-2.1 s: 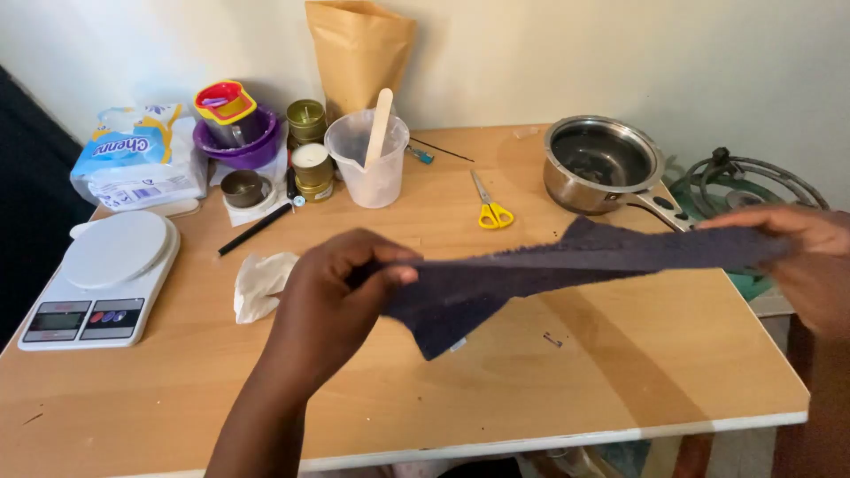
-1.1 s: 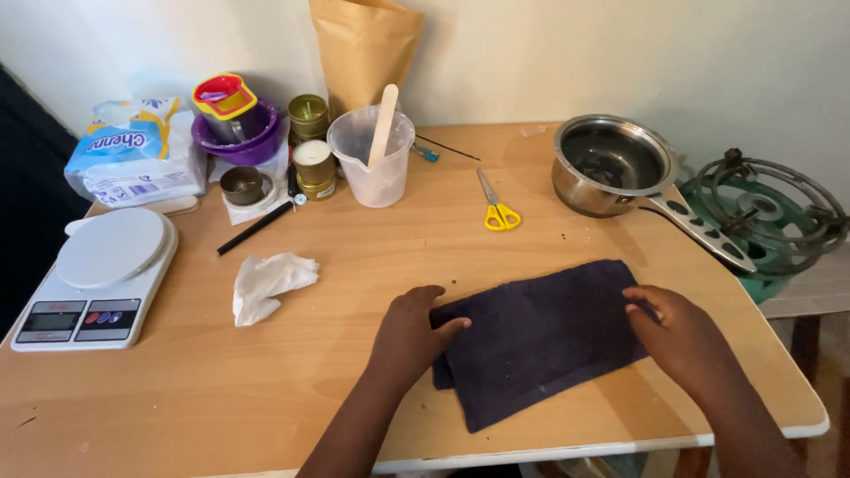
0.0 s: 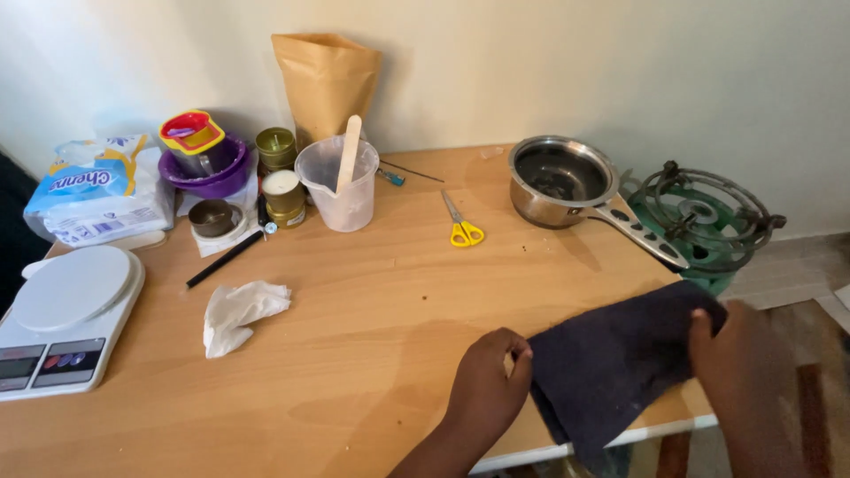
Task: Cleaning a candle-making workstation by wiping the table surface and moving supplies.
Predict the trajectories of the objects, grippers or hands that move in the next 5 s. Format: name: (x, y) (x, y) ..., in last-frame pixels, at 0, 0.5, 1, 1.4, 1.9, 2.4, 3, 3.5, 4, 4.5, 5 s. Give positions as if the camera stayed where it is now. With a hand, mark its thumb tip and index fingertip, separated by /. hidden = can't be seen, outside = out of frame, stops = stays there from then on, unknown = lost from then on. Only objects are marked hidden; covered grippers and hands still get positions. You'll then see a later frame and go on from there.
dark navy cloth: (618, 365) (588, 347) (508, 346) (679, 353) (646, 379) (541, 317) (573, 320) (524, 294) (479, 231) (472, 227) (472, 227)
yellow-handled scissors: (461, 226) (461, 226) (461, 226) (461, 226) (461, 226) (461, 226) (461, 226) (433, 203) (384, 195) (362, 224) (359, 228)
thin black stick: (412, 171) (412, 171) (412, 171) (412, 171) (412, 171) (412, 171) (412, 171) (412, 171) (412, 171) (411, 170) (410, 146)
left hand: (523, 355)/(526, 356) (399, 378)/(400, 370) (421, 280)/(423, 282) (403, 291)/(407, 292) (410, 293)/(413, 296) (406, 292)/(409, 297) (424, 258)/(414, 256) (434, 243)/(419, 235) (375, 259)/(367, 277) (387, 278)/(377, 285) (388, 283)/(378, 289)
right hand: (700, 312)/(722, 327) (572, 282)/(632, 269) (508, 264)/(488, 289) (767, 364)/(762, 323) (646, 329)/(685, 308) (521, 273)/(518, 245) (598, 251)/(606, 288) (503, 253)/(510, 233) (464, 199)/(472, 184) (447, 177)/(453, 188) (474, 162)/(456, 159)

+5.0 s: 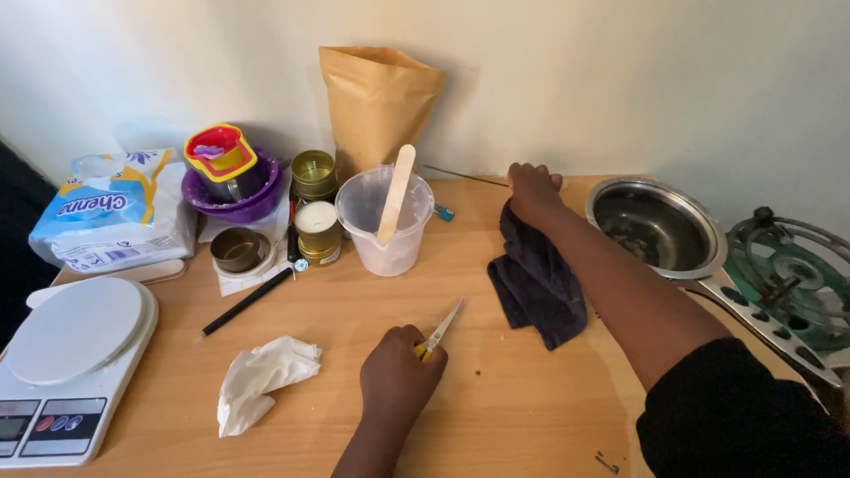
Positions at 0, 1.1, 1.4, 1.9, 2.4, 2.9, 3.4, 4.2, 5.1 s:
dark navy cloth: (538, 276) (524, 251) (517, 233) (528, 256) (561, 321) (576, 379) (558, 402) (492, 444) (699, 450)
yellow-handled scissors: (433, 340) (436, 342) (437, 341) (432, 337) (424, 329) (442, 328) (413, 336) (385, 330) (412, 339)
thin black stick: (465, 175) (440, 266) stops
left hand: (436, 350)/(423, 355) (437, 354)/(425, 357) (437, 354)/(425, 357) (436, 348)/(425, 355) (428, 341)/(416, 354) (449, 333)/(437, 353) (422, 344)/(408, 347) (394, 332)/(383, 341) (420, 338)/(408, 345)
right hand: (536, 197)/(514, 191) (499, 202)/(518, 187) (485, 196)/(487, 177) (486, 231)/(474, 210) (492, 297)/(473, 269) (481, 366)/(467, 315) (530, 413)/(501, 361) (456, 332)/(442, 312) (659, 358)/(669, 326)

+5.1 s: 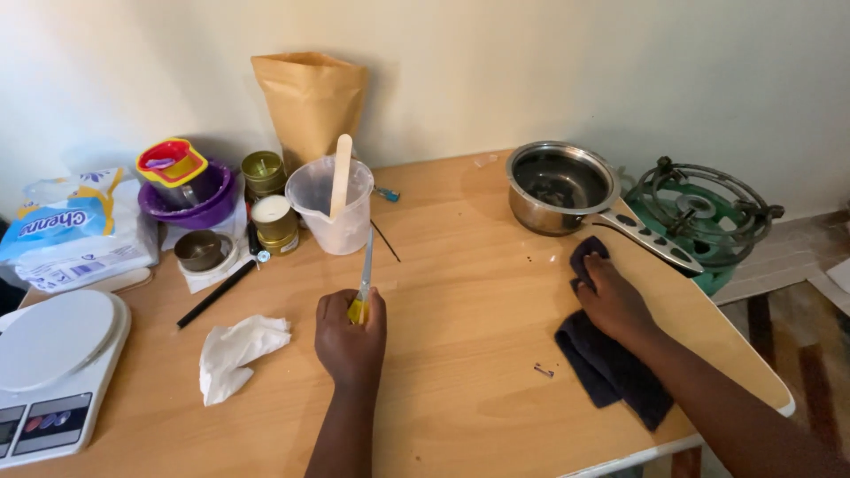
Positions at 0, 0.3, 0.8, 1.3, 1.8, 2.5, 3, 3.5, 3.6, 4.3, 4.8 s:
dark navy cloth: (608, 345) (516, 335) (584, 401) (669, 406) (467, 428) (590, 345) (494, 358) (490, 347) stops
yellow-handled scissors: (363, 292) (366, 288) (356, 292) (362, 289) (346, 293) (340, 290) (331, 291) (383, 291) (404, 261) (472, 204) (472, 204)
thin black stick: (386, 242) (386, 242) (386, 242) (386, 242) (386, 242) (386, 242) (386, 242) (386, 242) (386, 242) (379, 227) (415, 199)
left hand: (369, 291)/(360, 298) (374, 290)/(362, 294) (365, 293)/(354, 300) (370, 288)/(360, 297) (349, 292)/(341, 302) (350, 292)/(340, 299) (339, 292)/(338, 300) (367, 292)/(381, 275) (364, 295)/(368, 277) (344, 302)/(354, 291) (339, 299)/(350, 291)
right hand: (578, 285)/(586, 259) (474, 289)/(463, 266) (544, 371)/(524, 338) (634, 363)/(614, 326) (417, 401)/(398, 364) (552, 299)/(546, 271) (426, 324)/(414, 316) (374, 275)/(373, 283) (405, 249)/(404, 246) (398, 244)/(401, 249) (343, 289)/(338, 291)

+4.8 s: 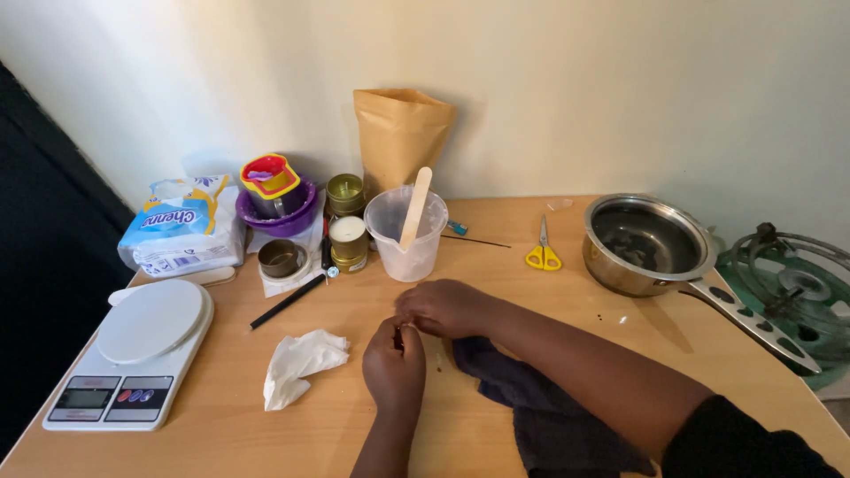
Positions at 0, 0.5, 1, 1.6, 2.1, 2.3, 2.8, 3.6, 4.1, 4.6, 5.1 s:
dark navy cloth: (551, 412) (529, 416) (534, 380) (448, 357) (629, 399) (614, 403) (457, 417) (700, 461) (398, 472) (647, 427) (542, 369)
crumpled white tissue: (301, 365) (301, 365) (301, 365) (298, 359) (286, 362) (294, 363) (308, 361) (289, 381) (289, 374) (295, 377) (300, 374)
left hand: (402, 330)/(413, 323) (401, 333)/(410, 322) (330, 352)/(339, 332) (276, 371)/(276, 367) (265, 387)/(267, 356) (269, 392)/(282, 365) (304, 359)/(278, 380) (273, 397)/(267, 378) (271, 397)/(267, 377) (270, 401)/(271, 384) (277, 397)/(278, 382)
right hand: (407, 321)/(401, 321) (454, 347)/(449, 315) (498, 343)/(503, 309) (467, 303)/(458, 300) (625, 395)/(629, 336) (585, 418)/(604, 355) (421, 410)/(427, 377) outside/(704, 475) (371, 457)/(376, 420) (660, 387)/(642, 389) (518, 361)/(518, 328)

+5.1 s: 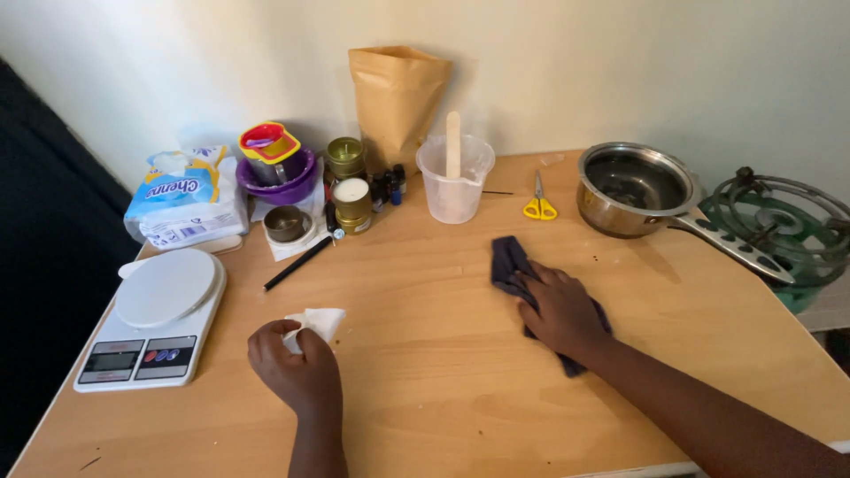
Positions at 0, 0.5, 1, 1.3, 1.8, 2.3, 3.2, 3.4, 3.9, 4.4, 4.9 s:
dark navy cloth: (542, 303) (414, 249) (379, 298) (408, 356) (708, 372) (571, 393) (419, 386) (366, 391) (252, 378) (237, 375) (249, 360)
crumpled white tissue: (315, 327) (319, 327) (315, 325) (271, 329) (410, 262) (418, 264) stops
left hand: (298, 344)/(297, 330) (299, 343)/(301, 329) (295, 342)/(298, 328) (247, 345)/(252, 338) (381, 253)/(380, 264) (462, 316)/(446, 291) (473, 412)/(449, 355) (411, 414)/(396, 357) (291, 384)/(281, 343) (270, 382)/(230, 388) (265, 366)/(254, 363)
right hand: (519, 301)/(517, 273) (388, 246)/(392, 224) (357, 323)/(343, 298) (398, 366)/(382, 362) (683, 351)/(669, 311) (539, 384)/(542, 346) (600, 348)/(573, 336) (593, 351)/(565, 333) (556, 359)/(536, 344) (350, 378)/(335, 383) (285, 352)/(240, 320)

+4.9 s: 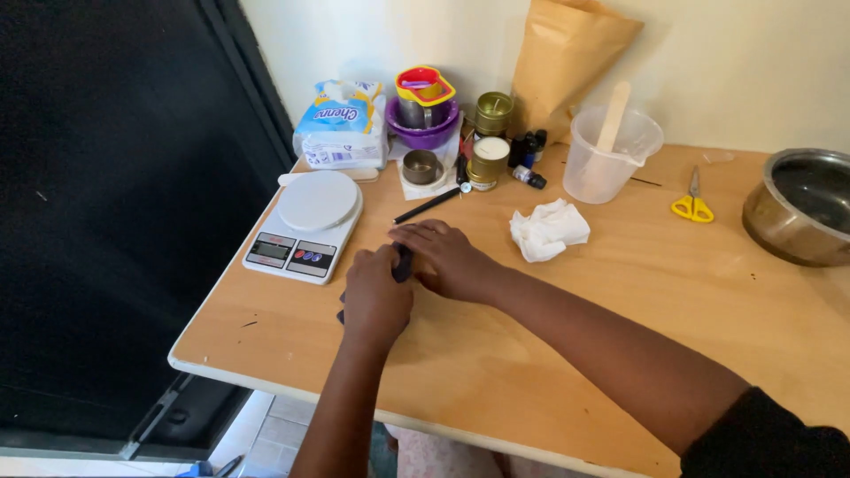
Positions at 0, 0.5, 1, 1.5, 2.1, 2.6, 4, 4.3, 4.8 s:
dark navy cloth: (392, 272) (448, 223) (535, 260) (534, 242) (614, 276) (729, 356) (403, 266) (424, 255) (571, 381)
left hand: (404, 281)/(395, 276) (409, 249)/(424, 202) (531, 252)/(516, 212) (490, 250)/(475, 234) (586, 257)/(571, 278) (645, 314)/(666, 320) (428, 332)/(430, 329) (433, 345)/(437, 334) (452, 346)/(449, 332)
right hand: (420, 274)/(392, 236) (490, 213)/(472, 193) (533, 205)/(515, 165) (610, 208)/(591, 170) (589, 318)/(590, 295) (752, 372)/(742, 315) (395, 273)/(403, 245) (424, 231)/(426, 245) (592, 420)/(566, 389)

